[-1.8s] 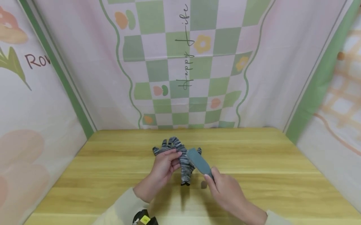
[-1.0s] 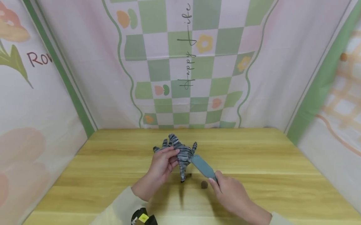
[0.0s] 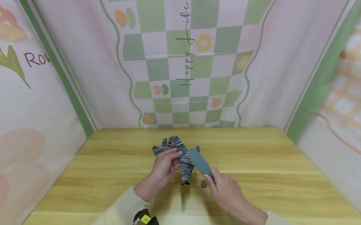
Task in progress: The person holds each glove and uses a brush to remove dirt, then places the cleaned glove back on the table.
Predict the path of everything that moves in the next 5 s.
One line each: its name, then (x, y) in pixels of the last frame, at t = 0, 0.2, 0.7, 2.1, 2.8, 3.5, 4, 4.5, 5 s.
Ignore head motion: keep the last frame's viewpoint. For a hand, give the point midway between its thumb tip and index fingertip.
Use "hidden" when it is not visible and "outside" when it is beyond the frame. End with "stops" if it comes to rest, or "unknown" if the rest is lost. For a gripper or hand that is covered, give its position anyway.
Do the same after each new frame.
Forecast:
blue-gray cleaning brush: (203, 166) (204, 168) (206, 168) (205, 167) (213, 171) (202, 167) (203, 167) (206, 170) (212, 166)
right hand: (215, 179) (215, 180) (218, 181) (217, 180) (224, 180) (214, 181) (215, 179) (218, 181) (223, 177)

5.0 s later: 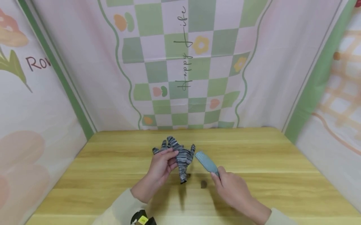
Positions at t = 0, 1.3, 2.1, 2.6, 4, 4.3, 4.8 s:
gray striped knit glove: (182, 156) (189, 159) (191, 161) (193, 163) (199, 158) stops
blue-gray cleaning brush: (210, 166) (202, 156) (201, 156) (201, 158) (210, 150) stops
left hand: (184, 150) (195, 156) (195, 154) (191, 152) (195, 163) (200, 163) (197, 161)
right hand: (221, 177) (209, 166) (200, 169) (204, 171) (213, 158) (212, 158) (212, 161)

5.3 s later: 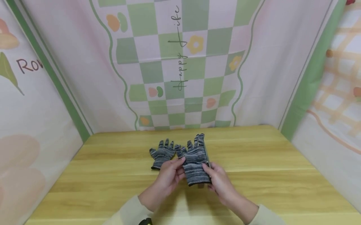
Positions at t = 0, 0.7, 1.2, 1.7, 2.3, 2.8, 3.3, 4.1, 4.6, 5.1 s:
gray striped knit glove: (195, 160) (187, 157) (187, 157) (186, 158) (184, 158) (184, 156) (184, 157) (186, 153) (185, 157) (184, 157)
blue-gray cleaning brush: (206, 154) (217, 154) (201, 163) (199, 168) (202, 170) (206, 172) (203, 170) (203, 174) (213, 167) (200, 169)
left hand: (190, 161) (184, 156) (186, 155) (186, 157) (185, 160) (188, 155) stops
right hand: (209, 164) (222, 163) (211, 174) (210, 178) (214, 181) (218, 182) (214, 182) (215, 184) (225, 178) (212, 182)

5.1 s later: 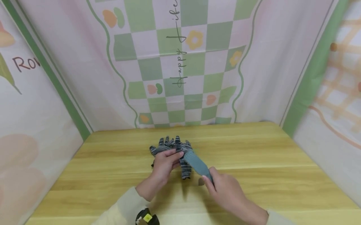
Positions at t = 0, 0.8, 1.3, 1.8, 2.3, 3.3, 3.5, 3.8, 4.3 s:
blue-gray cleaning brush: (200, 167) (206, 172) (205, 164) (198, 168) (199, 171) (199, 165) (197, 166) (197, 168) (201, 176)
left hand: (187, 151) (185, 150) (186, 151) (185, 151) (183, 149) (184, 149) (184, 148) (183, 149) (180, 146)

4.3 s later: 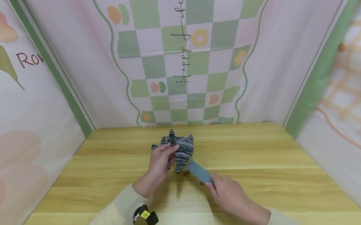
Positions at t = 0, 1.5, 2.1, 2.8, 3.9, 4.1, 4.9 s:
blue-gray cleaning brush: (204, 176) (202, 171) (206, 164) (198, 169) (208, 172) (212, 163) (201, 167)
right hand: (216, 184) (213, 181) (219, 178) (210, 180) (220, 181) (224, 175) (212, 179)

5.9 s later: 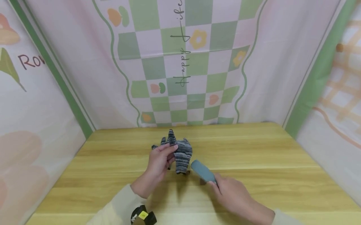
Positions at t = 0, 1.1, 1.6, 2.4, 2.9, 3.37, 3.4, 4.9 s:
blue-gray cleaning brush: (206, 174) (200, 169) (210, 170) (201, 168) (204, 171) (211, 166) (209, 166) (213, 171)
right hand: (218, 183) (211, 180) (222, 181) (212, 180) (217, 183) (224, 179) (223, 179) (225, 182)

